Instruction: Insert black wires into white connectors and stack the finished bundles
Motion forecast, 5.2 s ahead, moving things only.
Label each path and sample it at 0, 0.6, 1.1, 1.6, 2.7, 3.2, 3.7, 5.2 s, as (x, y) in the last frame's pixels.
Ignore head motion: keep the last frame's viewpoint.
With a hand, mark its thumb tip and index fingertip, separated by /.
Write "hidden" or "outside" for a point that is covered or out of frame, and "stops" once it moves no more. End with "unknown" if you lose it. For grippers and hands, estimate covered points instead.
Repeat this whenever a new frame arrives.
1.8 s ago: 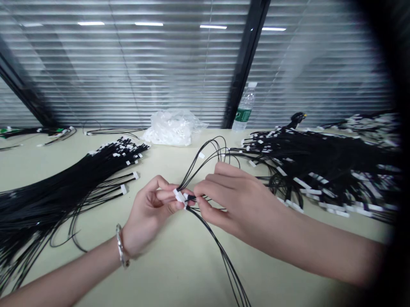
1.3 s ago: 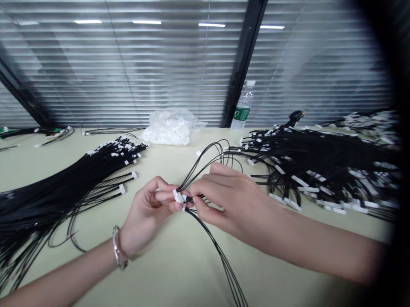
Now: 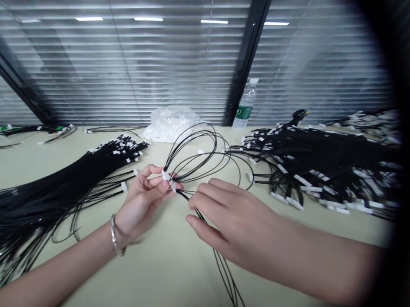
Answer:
black wire bundle with white connectors: (195, 162) (197, 164) (191, 162) (199, 171) (196, 177) (193, 176) (199, 170) (201, 169)
left hand: (172, 183)/(164, 174) (173, 186)/(166, 175) (168, 177)/(162, 169) (176, 186)/(169, 178) (180, 194)/(173, 186) (181, 195)/(173, 187) (184, 195)/(175, 186) (177, 187)/(169, 179)
right hand: (201, 219)/(199, 223) (203, 197)/(198, 200) (269, 118)/(243, 104) unknown

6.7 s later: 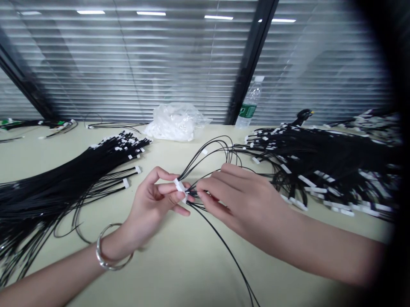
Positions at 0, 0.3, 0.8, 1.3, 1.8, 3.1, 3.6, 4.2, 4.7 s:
black wire bundle with white connectors: (204, 172) (204, 172) (203, 172) (206, 173) (204, 165) (196, 162) (206, 168) (201, 176) (201, 177)
left hand: (185, 192)/(176, 183) (186, 193)/(176, 184) (187, 195)/(177, 185) (188, 197)/(179, 186) (178, 182)/(168, 173) (167, 174)/(162, 166) (172, 180)/(165, 171) (184, 191)/(175, 182) (185, 194)/(177, 183)
right hand: (213, 194)/(209, 200) (218, 195)/(212, 204) (216, 193)/(204, 198) (202, 197)/(196, 203) (202, 215)/(200, 217) unknown

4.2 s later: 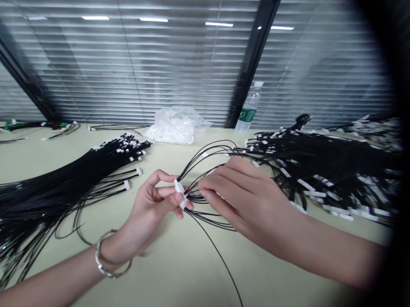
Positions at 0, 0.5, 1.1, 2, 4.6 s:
black wire bundle with white connectors: (202, 179) (201, 180) (204, 177) (206, 179) (202, 169)
left hand: (185, 193)/(176, 184) (186, 196)/(178, 185) (187, 197)/(178, 188) (189, 199)/(179, 188) (174, 183)/(165, 178)
right hand: (212, 193)/(205, 196) (215, 194)/(207, 198) (204, 198)/(204, 204) (203, 199)/(199, 201) (347, 45)/(291, 65)

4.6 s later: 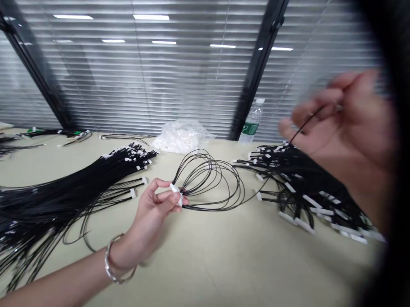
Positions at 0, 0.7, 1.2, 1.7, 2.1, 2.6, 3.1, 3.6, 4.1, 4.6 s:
black wire bundle with white connectors: (208, 182) (212, 185) (209, 188) (208, 191) (209, 214) (215, 229) (203, 204) (203, 189) (206, 185) (211, 197)
left hand: (181, 193)/(172, 188) (190, 206)/(178, 198) (192, 209)/(180, 198) (194, 214)/(181, 205) (195, 226)/(181, 221) (197, 228)/(185, 226) (191, 197)/(183, 188) (180, 189)/(179, 177) (158, 172)/(176, 165) (172, 178)/(196, 184)
right hand: (333, 84)/(287, 95) (209, 208)/(206, 212) (214, 212)/(209, 217) (212, 209)/(213, 221) (206, 217)/(208, 230) (204, 221)/(207, 232) (207, 202)/(200, 183) (214, 184)/(209, 172) (217, 173)/(212, 174) (220, 175)/(217, 166)

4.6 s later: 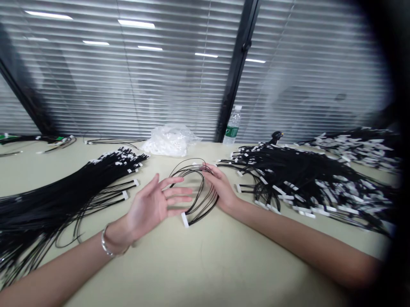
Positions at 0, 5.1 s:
left hand: (163, 176)/(184, 181) (174, 29)/(198, 58)

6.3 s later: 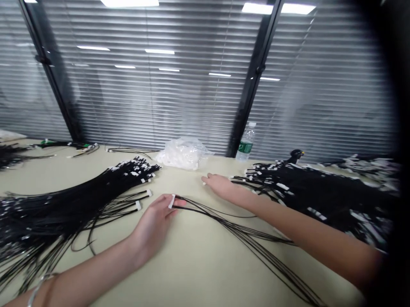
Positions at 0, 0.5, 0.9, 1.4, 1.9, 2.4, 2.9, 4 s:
black wire bundle with white connectors: (224, 223) (223, 229) (222, 230) (235, 235) (234, 237) (241, 237) (237, 249) (227, 265)
small white connector: hidden (181, 194) (186, 208) (193, 202) (192, 214) (186, 205) (185, 207) (186, 213)
left hand: (174, 196)/(176, 201) (182, 210)/(186, 206) (181, 202)/(193, 208) (183, 202)/(193, 208) (194, 219)/(192, 217) (191, 212)/(194, 210) (190, 214)/(191, 211) (190, 222)/(192, 219)
right hand: (206, 187)/(206, 182) (187, 199)/(178, 194) (194, 202)/(186, 208) (199, 194)/(193, 199) (195, 206)/(188, 213) (207, 212)/(208, 221) (206, 211)/(208, 222) (205, 223)/(209, 230)

